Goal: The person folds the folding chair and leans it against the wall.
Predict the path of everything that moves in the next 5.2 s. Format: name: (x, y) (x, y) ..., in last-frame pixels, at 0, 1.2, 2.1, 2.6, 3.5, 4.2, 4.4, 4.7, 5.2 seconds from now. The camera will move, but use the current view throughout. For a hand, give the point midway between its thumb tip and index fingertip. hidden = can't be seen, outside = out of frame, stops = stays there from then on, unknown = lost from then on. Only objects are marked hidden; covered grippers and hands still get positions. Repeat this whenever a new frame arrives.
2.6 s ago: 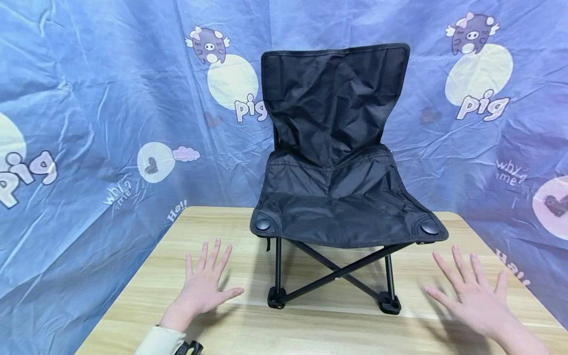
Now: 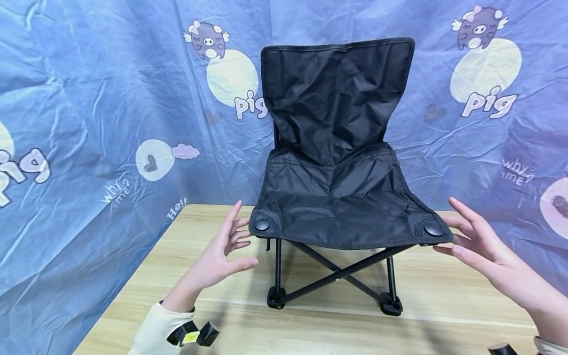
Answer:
left hand: (253, 230) (262, 228) (263, 226) (264, 222) (267, 214) (269, 208) (269, 207) (271, 205) (274, 200)
right hand: (463, 227) (451, 234) (451, 234) (448, 228) (445, 220) (443, 215) (441, 214) (439, 210) (436, 205)

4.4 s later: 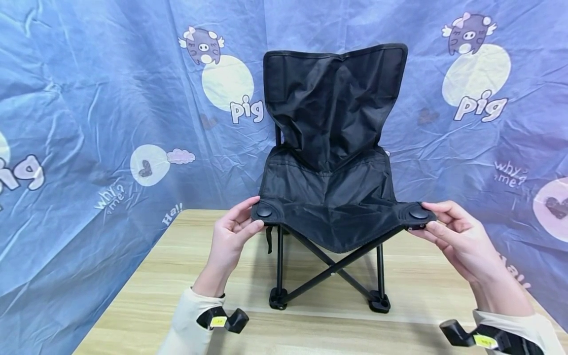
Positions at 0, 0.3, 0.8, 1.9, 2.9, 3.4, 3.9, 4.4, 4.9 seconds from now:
left hand: (265, 211) (267, 209) (270, 204) (279, 194) (290, 189) (295, 187) (301, 186) (310, 184) (316, 183)
right hand: (435, 216) (433, 213) (430, 207) (423, 198) (416, 191) (409, 189) (403, 188) (396, 186) (390, 185)

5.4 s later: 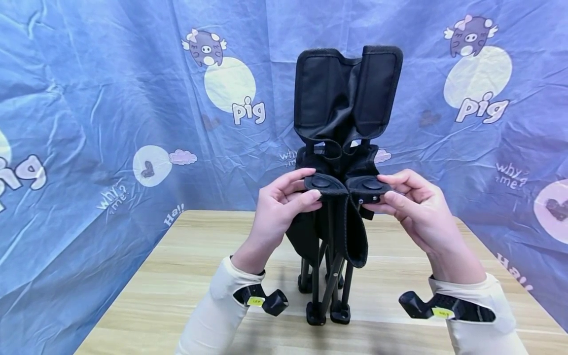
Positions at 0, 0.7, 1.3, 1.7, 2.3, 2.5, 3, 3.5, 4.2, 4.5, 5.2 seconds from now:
left hand: (321, 183) (322, 183) (306, 191) (273, 214) (262, 240) (268, 249) (287, 271) (301, 294) (309, 310) (314, 316) (322, 319)
right hand: (390, 186) (389, 186) (403, 194) (411, 219) (396, 251) (392, 260) (379, 279) (367, 295) (360, 307) (357, 313) (355, 316)

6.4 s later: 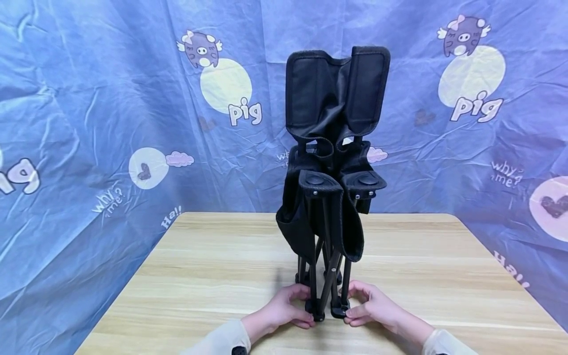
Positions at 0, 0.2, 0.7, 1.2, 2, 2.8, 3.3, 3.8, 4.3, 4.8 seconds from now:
black folding chair: (332, 183) (332, 183) (331, 178) (329, 174) (327, 168) (325, 163) (324, 160) (323, 157) stops
left hand: (319, 312) (319, 310) (318, 302) (318, 293) (317, 280) (315, 269) (314, 262) (313, 256) (312, 250) (311, 247)
right hand: (351, 310) (350, 308) (349, 300) (347, 291) (345, 279) (344, 270) (342, 264) (340, 258) (339, 254) (339, 249)

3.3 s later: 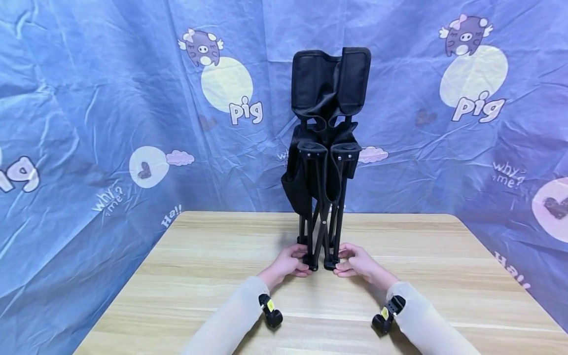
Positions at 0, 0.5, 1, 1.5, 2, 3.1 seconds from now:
black folding chair: (325, 160) (323, 156) (324, 154) (323, 152) (322, 150) (321, 146)
left hand: (314, 262) (313, 256) (312, 250) (312, 246) (310, 243) (307, 240)
right hand: (342, 264) (341, 258) (340, 254) (339, 249) (338, 244) (336, 239)

